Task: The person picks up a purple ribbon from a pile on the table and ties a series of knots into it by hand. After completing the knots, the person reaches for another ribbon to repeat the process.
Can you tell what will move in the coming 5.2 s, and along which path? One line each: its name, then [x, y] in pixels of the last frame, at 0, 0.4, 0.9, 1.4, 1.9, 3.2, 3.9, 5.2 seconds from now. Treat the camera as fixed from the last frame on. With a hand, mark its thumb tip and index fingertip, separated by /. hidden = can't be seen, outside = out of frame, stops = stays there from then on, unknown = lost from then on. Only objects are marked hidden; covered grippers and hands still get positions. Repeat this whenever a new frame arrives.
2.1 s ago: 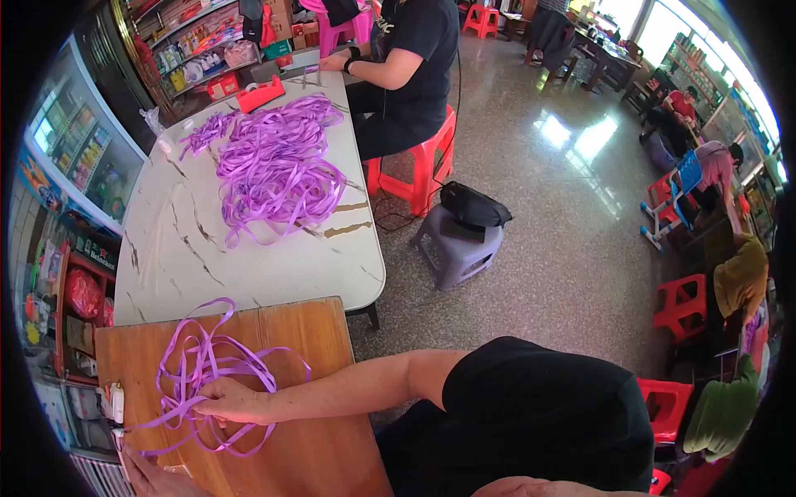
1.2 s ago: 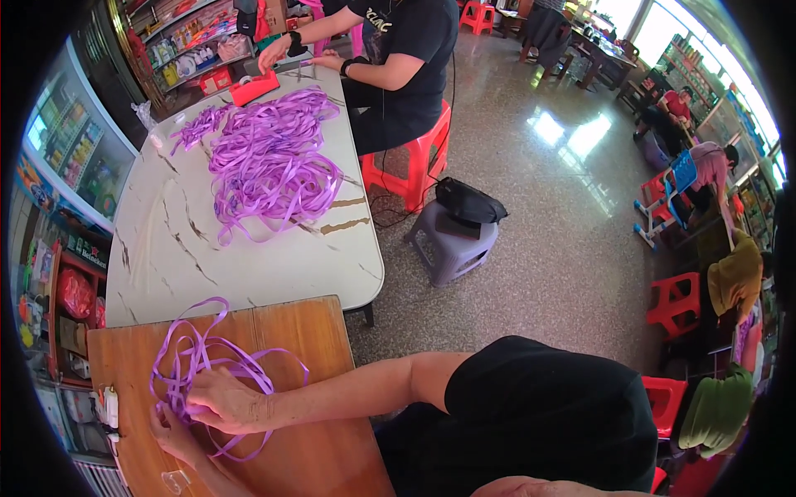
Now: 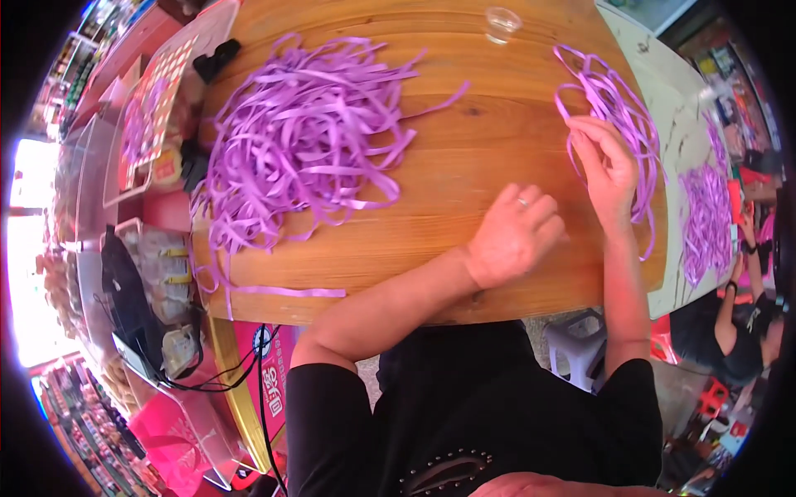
purple ribbon with clasp: hidden hidden [315, 69] outside [535, 173] [521, 138] [517, 151] [519, 161]
left hand: [553, 234]/[552, 223] [551, 260]/[550, 246] [558, 264]/[580, 241] [548, 255]/[551, 246] [529, 164]/[538, 160] [466, 139]/[466, 128] [474, 150]/[475, 132] [495, 160]/[498, 148]
right hand: [578, 136]/[573, 125] [318, 55]/[325, 47] [312, 67]/[320, 61] outside/[437, 1] [550, 181]/[540, 164] [566, 149]/[556, 128] [554, 157]/[544, 135] [536, 175]/[533, 152]

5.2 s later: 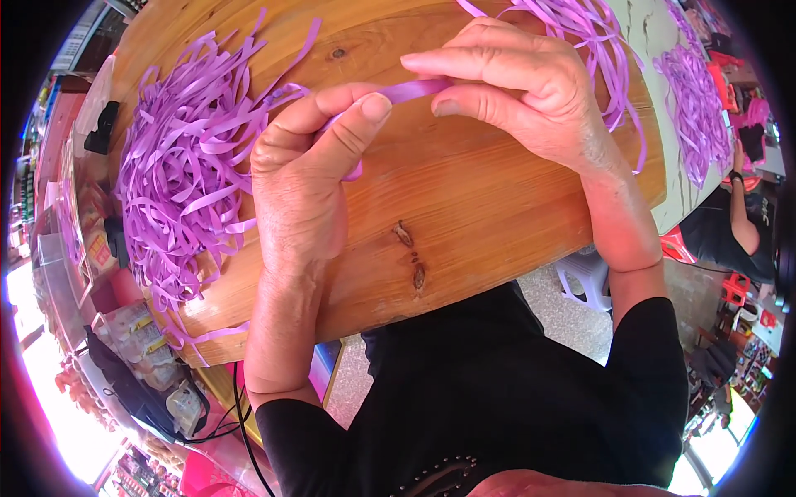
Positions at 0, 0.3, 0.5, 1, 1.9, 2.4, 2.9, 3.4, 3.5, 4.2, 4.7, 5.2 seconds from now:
purple ribbon with clasp: [404, 91] [404, 97] [415, 117] [400, 77] [407, 105] [418, 119] [404, 105] [401, 104] [409, 100] [402, 99] [413, 99] [417, 99]
left hand: [366, 104]/[366, 85] [380, 105]/[374, 91] [387, 104]/[385, 93] [390, 111]/[386, 91] [404, 114]/[404, 100] [416, 120]/[412, 109] [409, 114]/[400, 106] [406, 116]/[400, 106] [414, 117]/[407, 103] [382, 114]/[390, 94] [410, 124]/[404, 97] [405, 115]/[404, 96]
right hand: [442, 101]/[421, 70] [442, 99]/[428, 81] [442, 129]/[426, 121] [429, 96]/[397, 69] [435, 115]/[409, 90] [459, 123]/[426, 73] [427, 93]/[421, 76] [439, 105]/[434, 90] [428, 93]/[420, 80] [451, 97]/[436, 63] [449, 82]/[441, 70] [489, 126]/[487, 110]

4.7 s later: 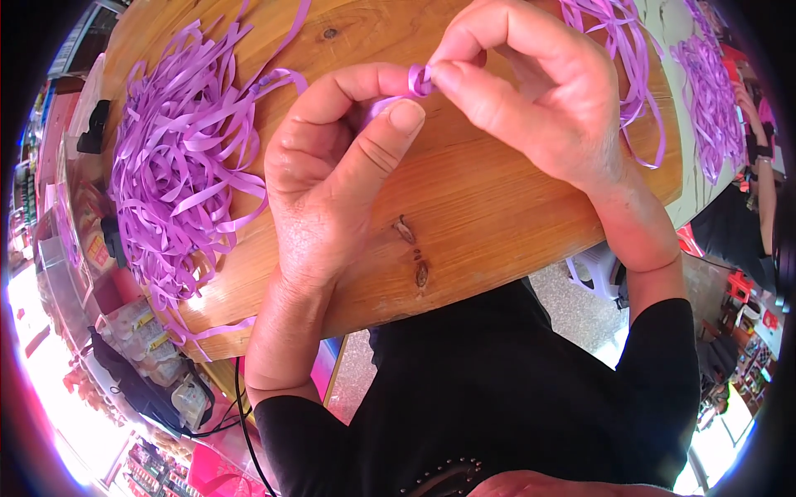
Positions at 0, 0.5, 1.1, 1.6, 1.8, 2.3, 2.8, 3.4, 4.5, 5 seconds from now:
purple ribbon with clasp: [417, 83] [421, 82] [403, 103] [367, 76] [380, 80] [465, 32] [365, 186] [391, 96] [438, 85] [440, 67]
left hand: [413, 112]/[406, 80] [406, 102]/[406, 79] [386, 113]/[384, 105] [337, 92]/[334, 80] [349, 94]/[346, 86] [410, 106]/[399, 92] [207, 80]/[244, 40] [158, 163]/[140, 148] [426, 99]/[415, 37] [397, 99]/[393, 86]
right hand: [458, 63]/[449, 49] [508, 120]/[508, 102] [464, 121]/[469, 106] [498, 36]/[483, 5] [496, 36]/[478, 4] outside [427, 156]/[384, 66] [485, 74]/[453, 59] [463, 77]/[428, 39] [524, 46]/[520, 3]

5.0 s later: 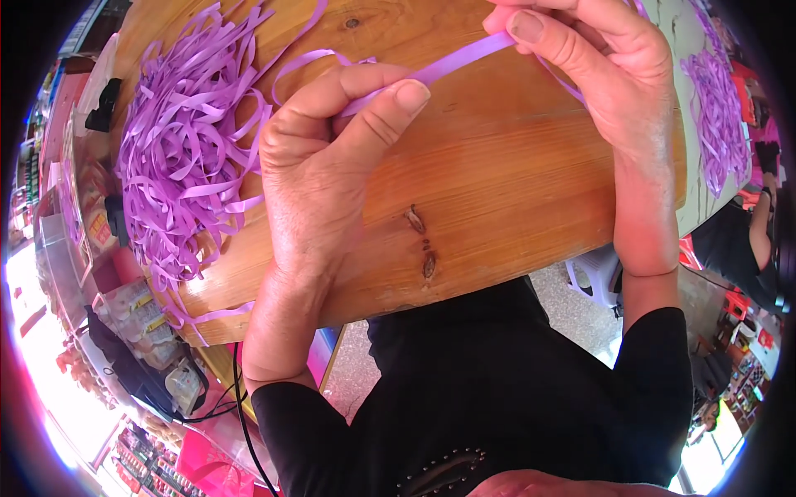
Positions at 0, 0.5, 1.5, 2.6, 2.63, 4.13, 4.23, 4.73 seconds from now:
purple ribbon with clasp: [454, 61] [458, 88] [429, 84] [415, 74] [412, 75] [438, 106] [437, 105] [418, 95]
left hand: [411, 90]/[407, 78] [424, 98]/[428, 64] [397, 102]/[405, 78] [415, 104]/[411, 81] [413, 104]/[409, 81] [432, 108]/[438, 103] [430, 110]/[435, 103] [424, 103]/[424, 88]
right hand: [533, 44]/[531, 4] [490, 74]/[453, 37] [495, 88]/[480, 60] [463, 109]/[430, 68] [461, 110]/[429, 71] [476, 119]/[451, 68] [475, 114]/[452, 64] [466, 100]/[459, 85]

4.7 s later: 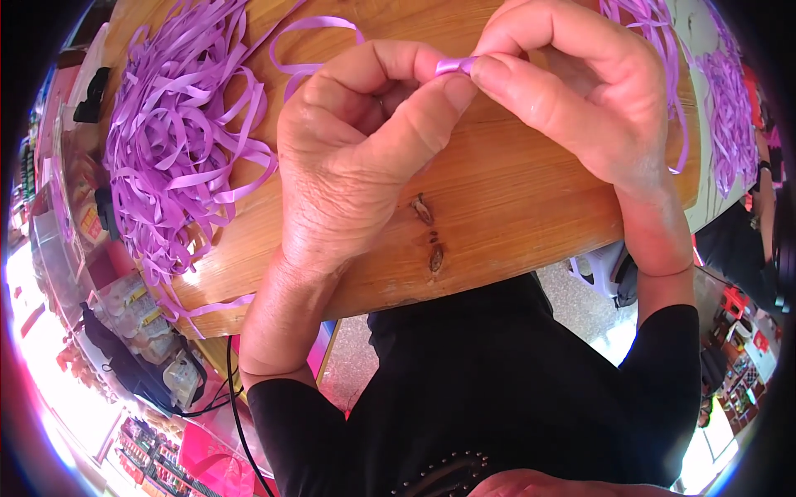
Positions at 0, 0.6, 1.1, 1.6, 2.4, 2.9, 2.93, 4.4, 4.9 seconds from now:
purple ribbon with clasp: [454, 66] [468, 65] [487, 78] [462, 55] [482, 63] [466, 63] [475, 61] [433, 25] [481, 74]
left hand: [459, 77]/[458, 59] [452, 73]/[462, 52] [471, 87]/[480, 64] [441, 77]/[458, 51] [463, 90]/[468, 53] [442, 78]/[449, 57] [450, 83]/[450, 64] [412, 52]/[425, 49] [470, 128]/[467, 101]
right hand: [515, 78]/[506, 59] [518, 74]/[513, 79] [516, 77]/[488, 57] [538, 67]/[521, 29] [556, 60]/[547, 41] [536, 40]/outside [532, 42]/outside [534, 61]/outside [497, 110]/[464, 7]

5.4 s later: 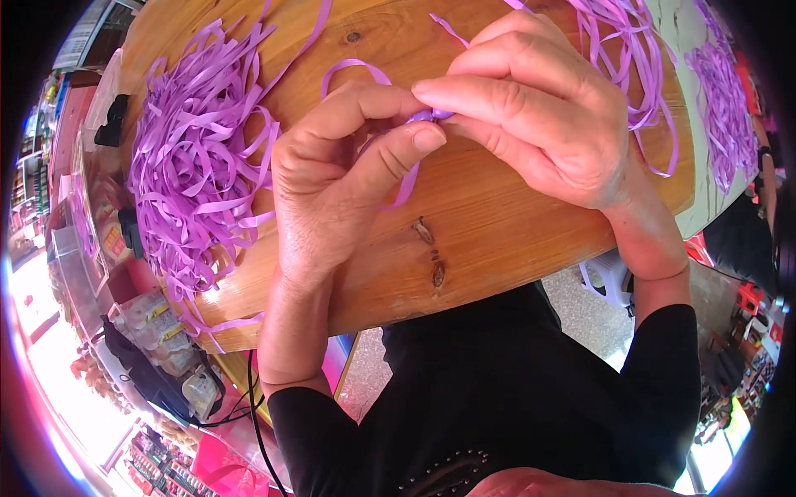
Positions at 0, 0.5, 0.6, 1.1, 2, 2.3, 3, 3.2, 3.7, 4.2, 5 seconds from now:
purple ribbon with clasp: [427, 118] [242, 28] [230, 16] outside [320, 21] [397, 114] [416, 126] [435, 130] [443, 148] [438, 154] [415, 121]
left hand: [440, 142]/[425, 107] [160, 132]/[168, 112] [131, 147]/[140, 125] [150, 188]/[149, 180] [126, 246]/[128, 227] [135, 216]/[152, 207] [369, 145]/[369, 119] [404, 154]/[404, 135] [423, 164]/[427, 145] [418, 165]/[420, 154] [378, 143]/[382, 127]

